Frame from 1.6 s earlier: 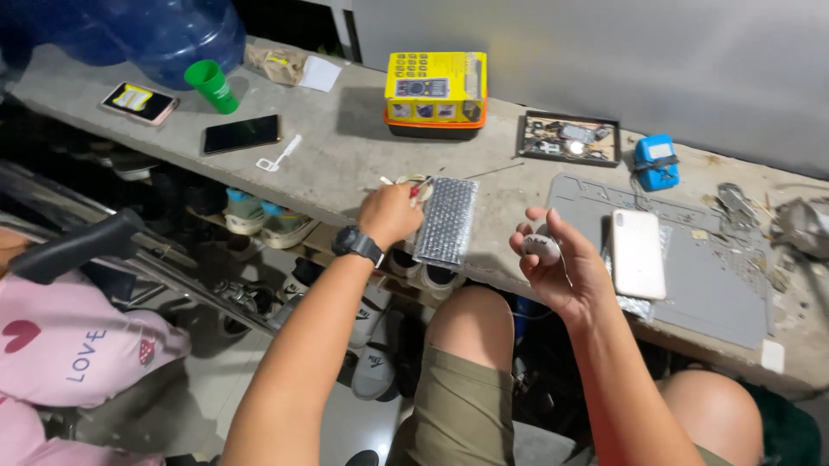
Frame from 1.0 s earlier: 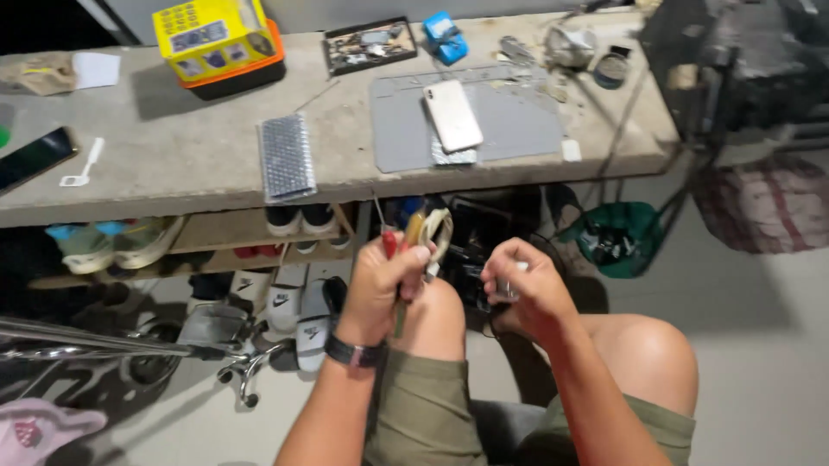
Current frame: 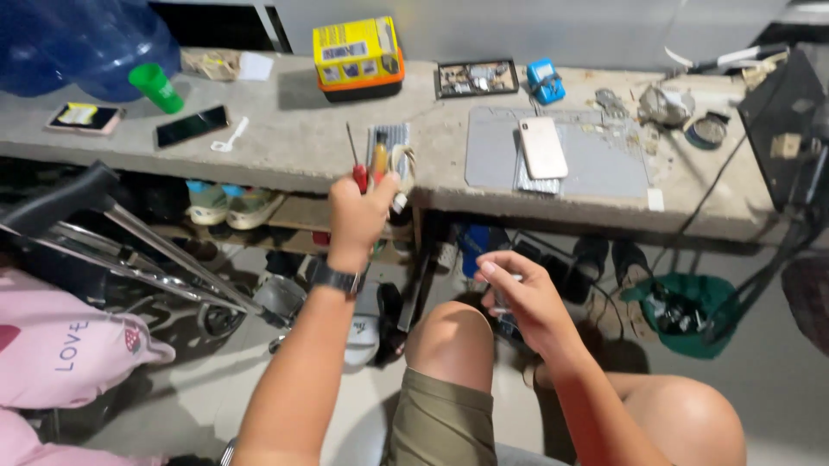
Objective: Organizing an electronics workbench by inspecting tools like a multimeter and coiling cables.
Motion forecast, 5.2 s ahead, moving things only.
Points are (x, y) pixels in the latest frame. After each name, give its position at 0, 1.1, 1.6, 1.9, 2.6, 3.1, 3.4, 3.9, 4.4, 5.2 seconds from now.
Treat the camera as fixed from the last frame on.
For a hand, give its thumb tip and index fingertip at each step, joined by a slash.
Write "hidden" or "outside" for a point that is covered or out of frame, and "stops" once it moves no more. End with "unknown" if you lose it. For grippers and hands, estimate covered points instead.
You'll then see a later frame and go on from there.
bunch of screwdrivers and hand tools: (370, 171) (355, 170) (349, 180) (355, 160) (381, 172) (471, 157) (509, 147) (513, 142) (528, 198) (474, 285)
coiled white cable: (402, 172) (348, 45) stops
bubble-wrapped packet: (392, 140) (392, 140) (392, 140) (392, 140) (404, 140) (510, 125) (545, 122) (563, 111) (622, 188) (537, 278)
bubble-wrapped packet: (536, 168) (536, 168) (536, 168) (536, 168) (536, 168) (536, 168) (540, 182) (538, 179) (562, 265) (517, 320)
thin metal pick tool: hidden (411, 124) (441, 92) stops
left hand: (392, 180)/(381, 191) (368, 170)/(364, 175) (364, 183)/(359, 195) (371, 164)/(365, 176) (402, 169)/(394, 177) (492, 155)/(482, 158) (525, 156)/(519, 156) (531, 151)/(523, 151) (556, 202)/(551, 203) (493, 292)/(491, 291)
right hand: (482, 263)/(479, 260) (427, 121)/(427, 124) (487, 70)/(483, 79) (444, 124)/(442, 125) (428, 158)/(428, 154) (557, 144)/(573, 150) (559, 152)/(558, 157) (553, 146)/(562, 157) (598, 230)/(588, 206) (532, 303)/(535, 309)

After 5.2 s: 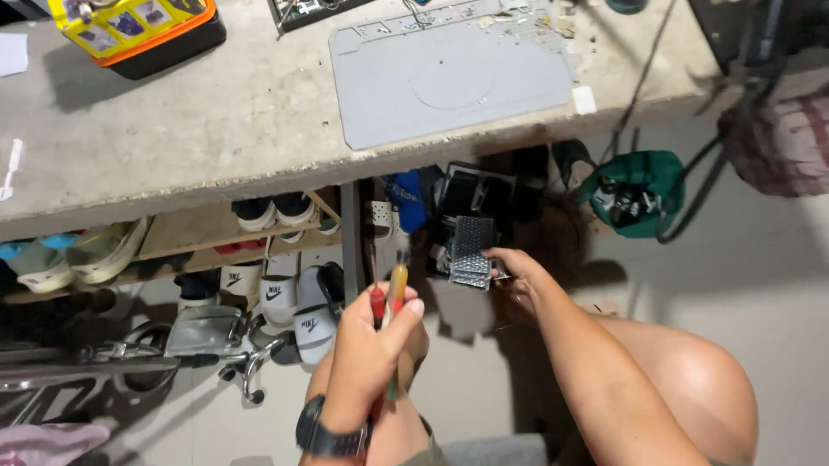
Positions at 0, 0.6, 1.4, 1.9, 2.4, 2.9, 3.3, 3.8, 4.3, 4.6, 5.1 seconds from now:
bunch of screwdrivers and hand tools: (390, 302) (395, 259) (401, 246) (396, 247) (410, 238) (401, 215) (362, 233) (297, 223) (241, 148) (229, 77) (231, 76)
white solder wire spool: hidden hidden hidden hidden hidden (458, 215) (384, 227) (332, 220) (280, 150) (269, 90) (281, 84)
bubble-wrapped packet: (471, 246) (457, 204) (457, 181) (457, 181) (457, 181) (457, 181) (457, 181) (457, 181) (457, 181) (457, 181) hidden
black box of circuit boards and parts: (473, 220) (473, 220) (464, 244) (465, 231) (469, 218) stops
left hand: (414, 304)/(413, 300) (416, 261)/(413, 261) (422, 249)/(419, 249) (415, 250)/(413, 252) (430, 244)/(418, 257) (425, 208)/(418, 214) (371, 207)/(376, 221) (315, 206)/(313, 213) (257, 132)/(267, 129) (255, 78)/(250, 78) (253, 78)/(250, 90)
right hand: (481, 251)/(486, 257) (477, 214)/(478, 213) (493, 284)/(501, 285) (497, 255)/(502, 258) (499, 259)/(502, 256) (438, 217)/(441, 194) (379, 240)/(375, 197) (456, 213)/(451, 186) (537, 192)/(529, 178) (540, 199)/(533, 191) (370, 232)/(367, 223)

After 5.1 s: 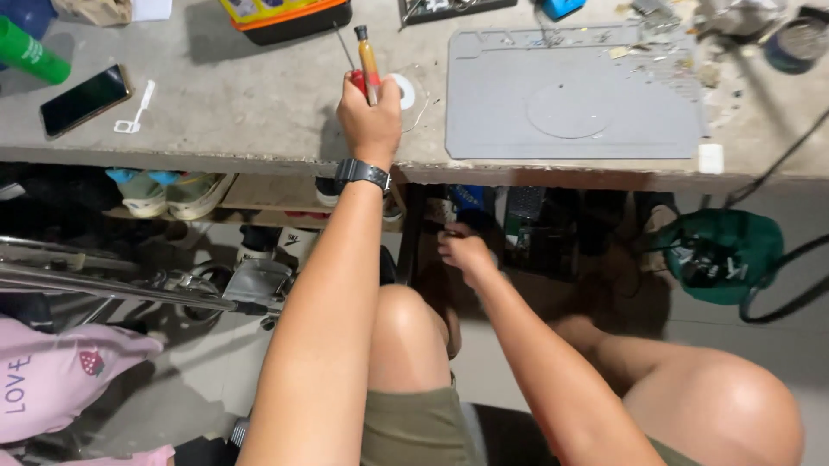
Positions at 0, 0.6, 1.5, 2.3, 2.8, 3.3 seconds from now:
bunch of screwdrivers and hand tools: (367, 78) (373, 79) (383, 81) (379, 82) (376, 83) (383, 70)
black W BROWN box lid: (414, 233) (443, 248) (545, 232) stops
thin dark stick: hidden hidden (423, 258) (423, 258) (458, 267) hidden
left hand: (386, 83)/(379, 92) (391, 84)/(384, 87) (399, 86)/(385, 84) (395, 78)/(387, 74) (393, 82)/(387, 87) (399, 77)/(392, 84)
right hand: (442, 240)/(440, 229) (459, 230)/(471, 217) (561, 273)/(576, 274) (441, 283)/(439, 281) (458, 295)/(457, 288) (502, 316)/(509, 312)

